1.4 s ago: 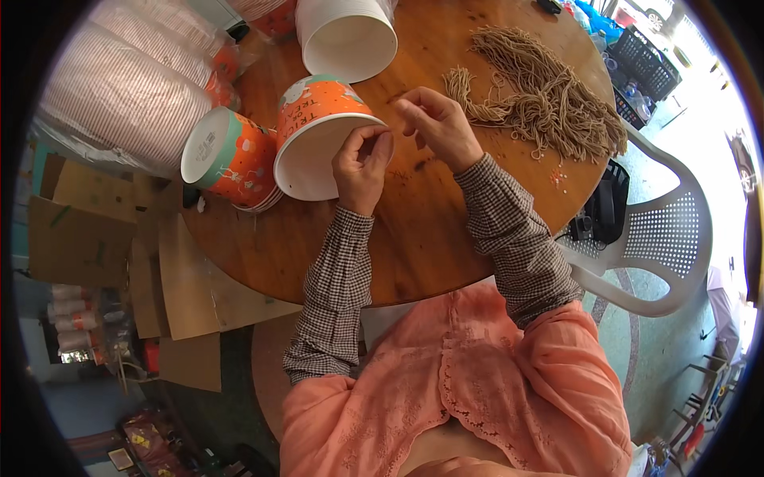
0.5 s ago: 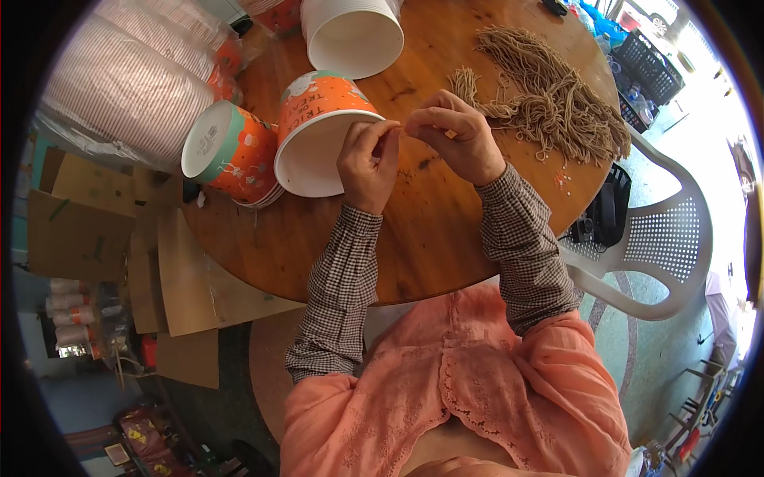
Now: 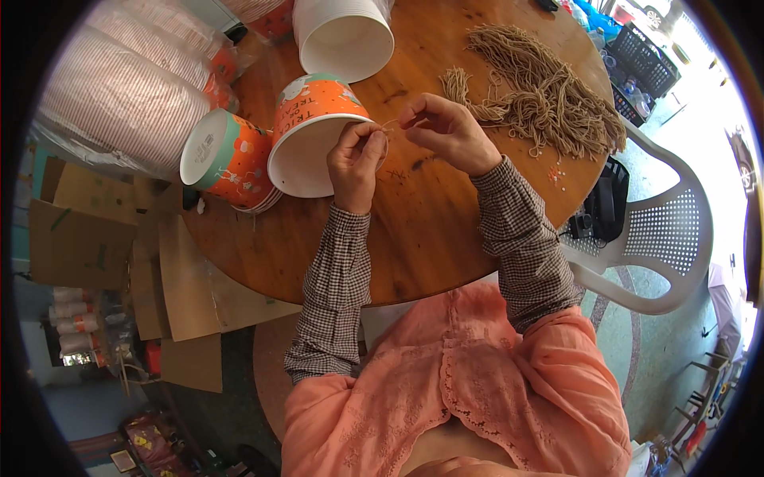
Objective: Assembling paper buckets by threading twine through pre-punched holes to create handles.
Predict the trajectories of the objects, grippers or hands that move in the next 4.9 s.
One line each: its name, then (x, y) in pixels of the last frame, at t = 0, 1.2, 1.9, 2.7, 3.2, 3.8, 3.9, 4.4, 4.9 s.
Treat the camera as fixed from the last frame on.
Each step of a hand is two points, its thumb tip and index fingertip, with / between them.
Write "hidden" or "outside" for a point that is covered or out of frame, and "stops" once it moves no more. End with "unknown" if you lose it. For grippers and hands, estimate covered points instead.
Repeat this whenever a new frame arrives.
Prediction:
orange printed paper bucket: (319, 134) (323, 141) (329, 140) (331, 142) (330, 141) (329, 143) (329, 142) (332, 141) (337, 140)
right hand: (410, 129)/(406, 122) (412, 116)/(416, 107) (405, 136)/(404, 128) (410, 120)/(406, 118) (404, 135)/(405, 132) (406, 128)/(408, 125) (405, 130)/(406, 126) (403, 134)/(400, 123) (407, 126)/(407, 121)

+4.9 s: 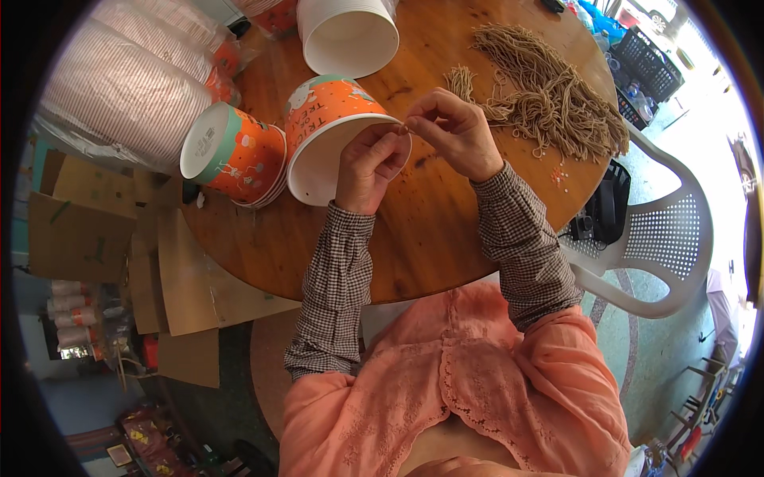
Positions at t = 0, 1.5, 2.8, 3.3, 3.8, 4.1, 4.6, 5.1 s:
orange printed paper bucket: (339, 136) (338, 140) (386, 102) (411, 102) stops
piece of brown twine: (405, 128) (400, 134) (453, 223) (452, 189) (470, 192) (468, 191) (438, 218) (434, 211)
left hand: (391, 133)/(402, 130) (392, 144)/(404, 140) (424, 161)/(432, 160) (413, 231)/(447, 245) (419, 232)/(425, 226) (422, 230)/(429, 226) (413, 229)/(425, 222) (384, 224)/(403, 226)
right hand: (410, 124)/(410, 119) (414, 141)/(414, 135) (487, 285)/(476, 285) (503, 183)/(488, 168) (510, 197)/(513, 188) (480, 206)/(487, 203) (449, 252)/(454, 244) (422, 235)/(424, 233)

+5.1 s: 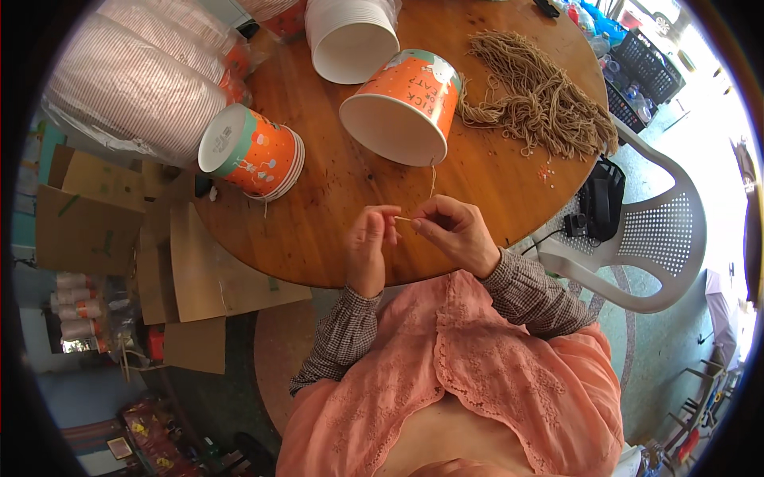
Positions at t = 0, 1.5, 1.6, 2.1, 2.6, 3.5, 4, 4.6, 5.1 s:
orange printed paper bucket: (402, 107) (398, 145) (375, 140) (372, 136) (380, 145) (378, 133) stops
piece of brown twine: (427, 203) (453, 185) (424, 199) (490, 165) (437, 167) (406, 182) (411, 187) (412, 186) (399, 207)
left hand: (383, 213)/(401, 216) (337, 148)/(332, 124) (306, 143)/(303, 122) (306, 133)/(324, 111) (366, 174)/(385, 156) (404, 193)/(393, 175) (411, 197)/(395, 174) (410, 197)/(396, 177) (383, 204)/(389, 209)
right hand: (417, 224)/(419, 222) (459, 164)/(460, 159) (479, 149)/(477, 145) (608, 128)/(601, 124) (455, 170)/(453, 163) (418, 186)/(420, 182) (422, 192)/(425, 188) (426, 192)/(429, 186) (415, 208)/(416, 201)

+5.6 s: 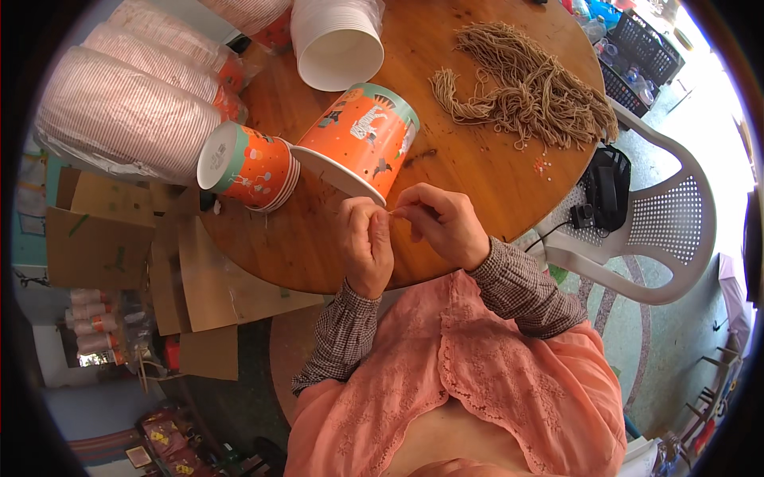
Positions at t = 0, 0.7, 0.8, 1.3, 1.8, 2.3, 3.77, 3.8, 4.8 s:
orange printed paper bucket: (357, 141) (330, 130) (338, 128) (368, 143) (370, 143) (372, 144) (390, 128) stops
piece of brown twine: (390, 213) (372, 209) (377, 207) (398, 190) (401, 192) (398, 195) (400, 187) (399, 188) (370, 196)
left hand: (383, 209)/(383, 213) (326, 152)/(327, 142) (353, 159)/(353, 153) (396, 201)/(389, 171) (397, 201)/(387, 171) (404, 202)/(398, 176) (405, 200)/(407, 194) (404, 200)/(406, 193) (414, 204)/(412, 188)
right hand: (404, 214)/(404, 209) (395, 200)/(398, 197) (399, 193)/(402, 189) (413, 191)/(418, 186) (411, 196)/(415, 190) (409, 195)/(412, 188) (429, 202)/(416, 185) (428, 203)/(415, 187) (437, 198)/(423, 185)

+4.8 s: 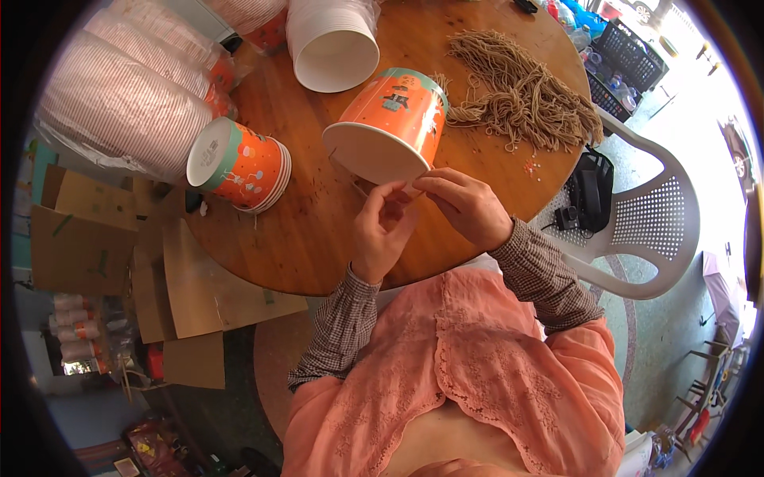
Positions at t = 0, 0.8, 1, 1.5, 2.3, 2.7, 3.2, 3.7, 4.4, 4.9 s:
orange printed paper bucket: (387, 126) (390, 140) (392, 138) (402, 147) (390, 149) stops
piece of brown twine: (368, 193) (354, 211) (390, 190) (389, 156) (371, 178) (385, 169) (368, 177) (385, 162) (376, 173) (375, 180)
left hand: (411, 202)/(409, 187) (409, 210)/(408, 198) (385, 202)/(393, 185) (375, 193)/(391, 184) (353, 183)/(357, 183) (360, 182)/(360, 180) (367, 183)/(370, 184) (368, 185)/(365, 182) (370, 182)/(369, 180) (365, 180)/(373, 177)
right hand: (434, 196)/(421, 183) (399, 214)/(397, 206) (412, 202)/(408, 192) (394, 159)/(395, 153) (386, 178)/(375, 155) (381, 175)/(373, 163) (392, 163)/(389, 154) (393, 187)/(383, 180) (377, 164)/(376, 157) (379, 162)/(377, 161)

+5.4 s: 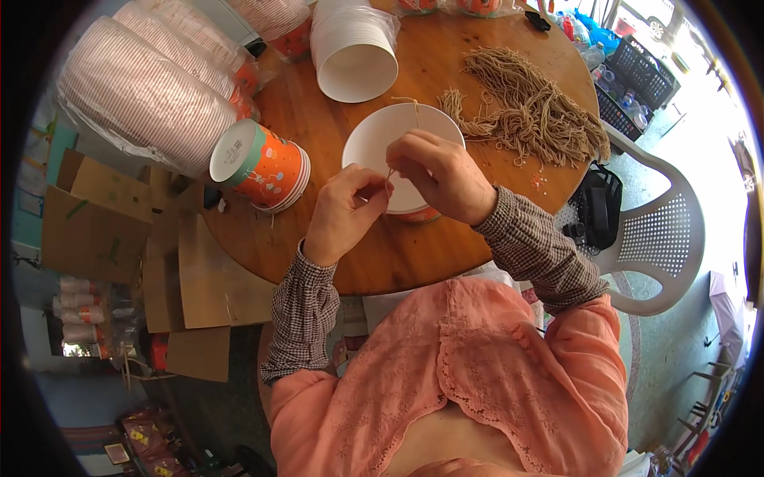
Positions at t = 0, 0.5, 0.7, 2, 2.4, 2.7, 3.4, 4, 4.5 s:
orange printed paper bucket: (403, 160) (403, 160) (421, 163) (431, 165) (434, 166) (430, 163) (431, 159) (416, 174) (410, 158)
piece of brown twine: (389, 176) (394, 158) (398, 178) (400, 181) (396, 188) (405, 183) (405, 179) (423, 181) (455, 165)
left hand: (385, 191)/(389, 186) (366, 175)/(373, 176) (388, 186)/(398, 182) (384, 184)/(388, 182) (380, 181)/(392, 182) (397, 187)/(404, 176) (395, 203)/(392, 204) (425, 203)/(417, 201) (410, 212)/(404, 209)
right hand: (403, 168)/(398, 163) (401, 194)/(393, 185) (392, 179)/(386, 169) (410, 184)/(404, 175) (403, 190)/(396, 179) (409, 179)/(406, 171) (417, 164)/(415, 158) (421, 158)/(423, 138) (482, 131)/(483, 130)

